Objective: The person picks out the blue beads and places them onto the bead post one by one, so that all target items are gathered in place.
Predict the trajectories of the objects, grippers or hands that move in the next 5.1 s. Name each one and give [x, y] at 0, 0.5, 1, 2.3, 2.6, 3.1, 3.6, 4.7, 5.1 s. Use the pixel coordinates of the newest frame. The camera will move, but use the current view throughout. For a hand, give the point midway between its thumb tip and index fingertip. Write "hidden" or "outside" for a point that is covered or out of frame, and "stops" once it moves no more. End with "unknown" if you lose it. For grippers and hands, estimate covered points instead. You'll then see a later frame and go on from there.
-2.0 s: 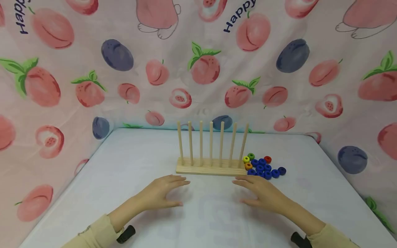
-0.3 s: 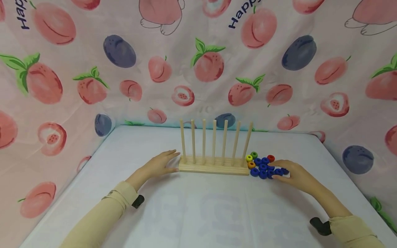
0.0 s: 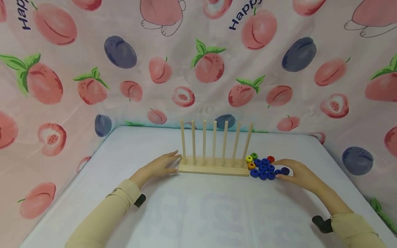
blue bead: [278, 173] [278, 173] [278, 173] [280, 172] [279, 171] [271, 173] [260, 172] [232, 163] [222, 159]
right hand: [276, 170] [279, 170] [278, 172] [279, 174] [278, 173] [270, 173] [258, 173] [231, 163] [222, 160]

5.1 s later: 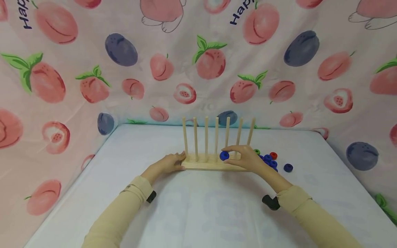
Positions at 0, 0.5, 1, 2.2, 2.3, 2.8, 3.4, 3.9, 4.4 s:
blue bead: [225, 156] [212, 154] [203, 150] [194, 129] [194, 126] [195, 118] stops
right hand: [224, 156] [211, 154] [203, 151] [195, 130] [194, 127] [194, 118] stops

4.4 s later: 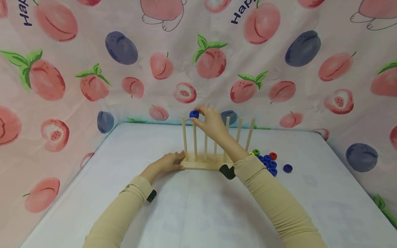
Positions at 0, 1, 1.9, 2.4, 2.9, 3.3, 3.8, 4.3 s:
blue bead: [194, 114] [196, 159] stops
right hand: [193, 114] [193, 117] [192, 117] [195, 115] [202, 120] [213, 129] [229, 140] [246, 150]

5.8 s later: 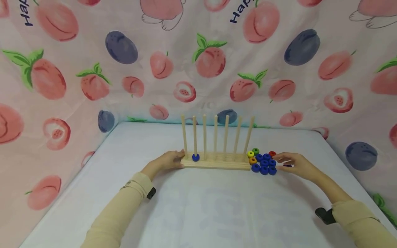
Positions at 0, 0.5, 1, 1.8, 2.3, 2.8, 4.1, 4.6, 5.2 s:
blue bead: [272, 171] [272, 171] [272, 171] [271, 170] [273, 170] [272, 168] [251, 164] [240, 165] [230, 160]
right hand: [275, 163] [274, 167] [274, 170] [272, 171] [272, 171] [271, 170] [251, 164] [239, 165] [228, 160]

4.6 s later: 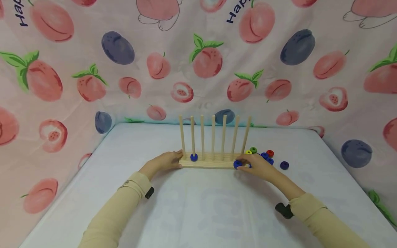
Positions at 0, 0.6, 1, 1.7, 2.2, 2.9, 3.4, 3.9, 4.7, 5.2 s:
blue bead: [238, 164] [228, 159] [221, 156] [211, 150] [205, 145] [199, 141] [197, 135] [193, 129] [193, 117] [192, 113]
right hand: [237, 164] [227, 159] [221, 157] [211, 150] [205, 146] [200, 141] [198, 135] [194, 131] [193, 118] [191, 114]

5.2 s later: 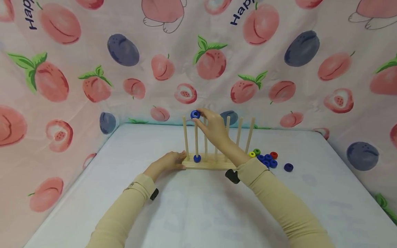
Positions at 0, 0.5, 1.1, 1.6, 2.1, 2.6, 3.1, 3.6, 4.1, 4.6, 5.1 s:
blue bead: [195, 114] [195, 113] [195, 115] [197, 155] stops
right hand: [195, 115] [194, 113] [193, 115] [194, 114] [195, 116] [197, 121] [203, 127] [217, 135] [230, 142] [242, 148] [252, 152]

